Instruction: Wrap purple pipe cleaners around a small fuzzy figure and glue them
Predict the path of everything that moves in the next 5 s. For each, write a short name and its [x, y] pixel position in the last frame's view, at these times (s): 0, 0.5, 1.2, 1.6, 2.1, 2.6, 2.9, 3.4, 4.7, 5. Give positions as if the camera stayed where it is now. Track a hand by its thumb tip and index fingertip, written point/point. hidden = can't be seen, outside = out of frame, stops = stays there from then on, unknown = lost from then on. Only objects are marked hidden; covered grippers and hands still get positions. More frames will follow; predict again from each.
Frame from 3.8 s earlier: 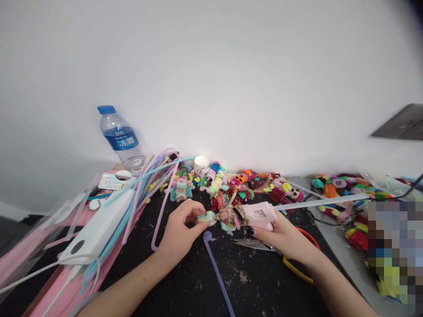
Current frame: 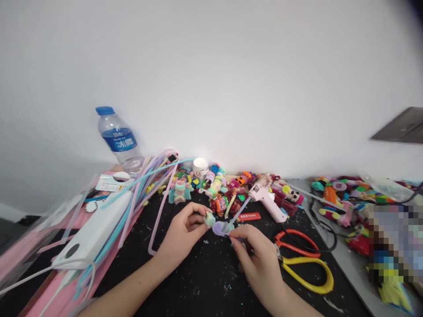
small pastel striped fuzzy figure: [210, 219] [213, 224] [215, 227] [215, 227] [214, 225] [214, 227] [215, 228] [216, 229] [209, 217] [209, 217]
purple pipe cleaner with coiled end: [223, 231] [219, 232] [220, 236] [221, 237] [220, 238] [220, 237] [221, 237] [223, 235] [238, 223] [228, 214]
left hand: [210, 224]/[204, 218] [212, 229]/[207, 222] [221, 243]/[212, 225] [219, 238]/[210, 227] [219, 235]/[211, 222] [219, 235]/[216, 225] [220, 232]/[218, 225] [217, 226]/[219, 223] [208, 215]/[209, 212] [204, 211]/[210, 210]
right hand: [234, 238]/[229, 240] [232, 237]/[227, 241] [232, 238]/[231, 244] [230, 239]/[228, 246] [231, 238]/[227, 243] [230, 239]/[227, 242] [232, 239]/[228, 243] [233, 234]/[231, 241] [263, 206]/[262, 196] [266, 206]/[271, 191]

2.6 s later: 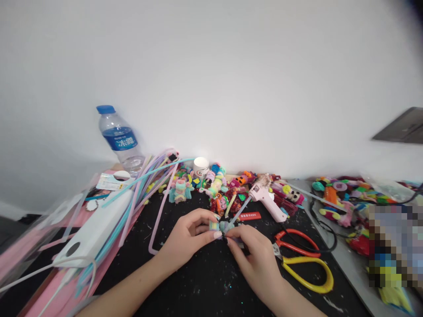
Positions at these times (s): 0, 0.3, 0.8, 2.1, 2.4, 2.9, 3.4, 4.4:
pink hot glue gun: [263, 194] [263, 194] [263, 194] [263, 193] [264, 194] [277, 187] [256, 224] [255, 223]
small pastel striped fuzzy figure: [214, 226] [215, 227] [216, 228] [210, 216] [209, 217] [212, 214] [213, 215] [214, 218]
purple pipe cleaner with coiled end: [221, 237] [221, 236] [224, 235] [238, 222] [229, 214] [248, 250] [247, 259] [250, 262]
left hand: [219, 234]/[216, 224] [220, 231]/[218, 224] [217, 225]/[219, 222] [208, 214]/[209, 211] [205, 210]/[210, 209] [208, 217]/[212, 207] [210, 216]/[212, 207] [211, 218]/[212, 211]
right hand: [231, 238]/[227, 241] [232, 238]/[228, 242] [234, 233]/[231, 241] [263, 206]/[262, 196] [267, 206]/[271, 191] [273, 199]/[277, 187] [248, 239]/[241, 228] [247, 233]/[249, 238]

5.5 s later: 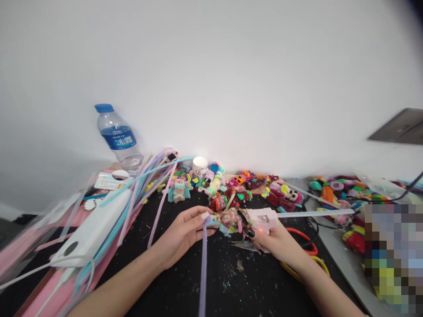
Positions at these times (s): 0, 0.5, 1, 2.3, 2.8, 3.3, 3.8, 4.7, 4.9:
pink hot glue gun: [254, 220] [254, 221] [254, 221] [241, 236] [247, 229] [252, 225] stops
small pastel striped fuzzy figure: [213, 222] [214, 225] [214, 228] [210, 214] [208, 215] [210, 218] [211, 221] stops
purple pipe cleaner with coiled end: [204, 269] [193, 268] [187, 268] [207, 265] [198, 266] [187, 262] [186, 256] stops
left hand: [208, 214]/[213, 213] [209, 216]/[214, 215] [210, 218]/[215, 214] [206, 209]/[205, 206] [205, 208]/[204, 206] [208, 211]/[207, 206] stops
right hand: [247, 230]/[246, 234] [247, 231]/[245, 235] [247, 232]/[247, 238] [236, 242]/[240, 243] [240, 237]/[249, 245] [242, 233]/[240, 229] [241, 232]/[234, 228] [241, 233]/[238, 232] [244, 230]/[242, 228]

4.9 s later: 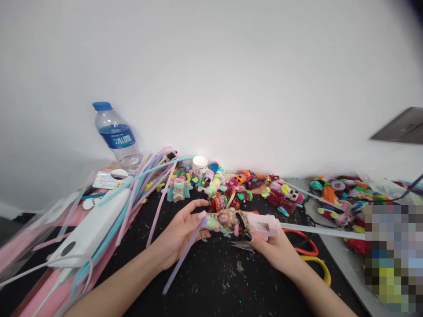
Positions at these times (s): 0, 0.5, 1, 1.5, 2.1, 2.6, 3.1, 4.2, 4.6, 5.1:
pink hot glue gun: [253, 225] [246, 242] [245, 241] [263, 195] stops
small pastel striped fuzzy figure: [212, 224] [209, 217] [208, 215] [205, 209] [213, 216] [213, 216] [215, 221] [222, 244] [225, 258] [226, 269]
purple pipe cleaner with coiled end: [183, 255] [182, 252] [182, 251] [184, 249] [197, 269] [207, 270] [240, 265] [259, 240] [252, 238] [245, 240]
left hand: [206, 213]/[209, 204] [204, 209]/[205, 201] [204, 207]/[204, 201] [201, 204]/[199, 200] [208, 211]/[210, 209] [208, 210]/[210, 210] [211, 214]/[212, 213] [222, 237]/[218, 226] [225, 258]/[221, 240] [224, 273]/[225, 238]
right hand: [244, 230]/[241, 229] [241, 240]/[241, 239] [242, 240]/[242, 240] [268, 206]/[269, 193] [209, 254]/[195, 246] [216, 252]/[198, 243] [228, 245]/[215, 242] [239, 241]/[235, 247] [235, 241]/[233, 251] [230, 246]/[226, 256]

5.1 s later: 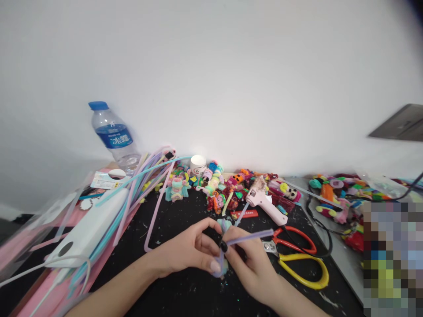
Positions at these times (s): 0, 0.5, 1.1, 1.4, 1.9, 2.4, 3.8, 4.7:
small pastel striped fuzzy figure: [223, 268] [222, 239] [224, 258] [224, 269] [223, 247] [221, 236] [219, 233] [221, 251]
purple pipe cleaner with coiled end: [242, 239] [253, 230] [248, 233] [240, 236] [243, 223] [251, 237] [250, 242] [245, 231]
left hand: [221, 272]/[223, 237] [218, 236]/[220, 230] [222, 254]/[223, 247] [221, 266]/[219, 237] [218, 237]/[218, 230] [220, 241]/[219, 226] [219, 236]/[222, 225] [220, 245]/[222, 241]
right hand: [227, 245]/[224, 255] [235, 233]/[231, 239] [230, 238]/[226, 248] [223, 246]/[222, 257] [228, 231]/[227, 238] [229, 234]/[227, 240] [229, 236]/[226, 240] [227, 236]/[223, 238]

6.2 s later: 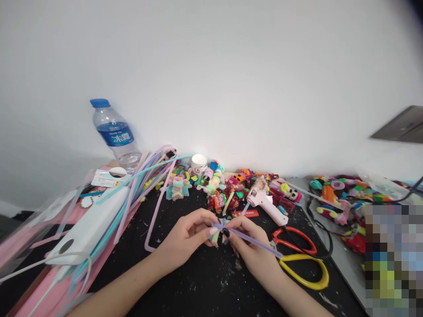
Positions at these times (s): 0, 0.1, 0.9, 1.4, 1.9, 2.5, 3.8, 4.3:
pink hot glue gun: [262, 196] [262, 196] [262, 196] [261, 197] [263, 207] [247, 224] [249, 222] [249, 221]
small pastel striped fuzzy figure: [215, 236] [216, 236] [209, 221] [208, 216] stops
purple pipe cleaner with coiled end: [249, 239] [249, 240] [192, 228] [176, 217] [176, 217] [179, 217] [175, 211] [175, 210]
left hand: [218, 230]/[220, 226] [218, 230]/[220, 227] [208, 214]/[207, 208] [204, 211]/[203, 204] [204, 212]/[204, 205] [205, 213]/[205, 205] [202, 210]/[202, 202] [201, 211]/[202, 202]
right hand: [225, 230]/[224, 234] [225, 231]/[224, 236] [243, 222]/[238, 206] [263, 208]/[269, 193] [255, 215]/[252, 213] [242, 232]/[244, 239] [244, 227]/[244, 235] [244, 227]/[248, 235]

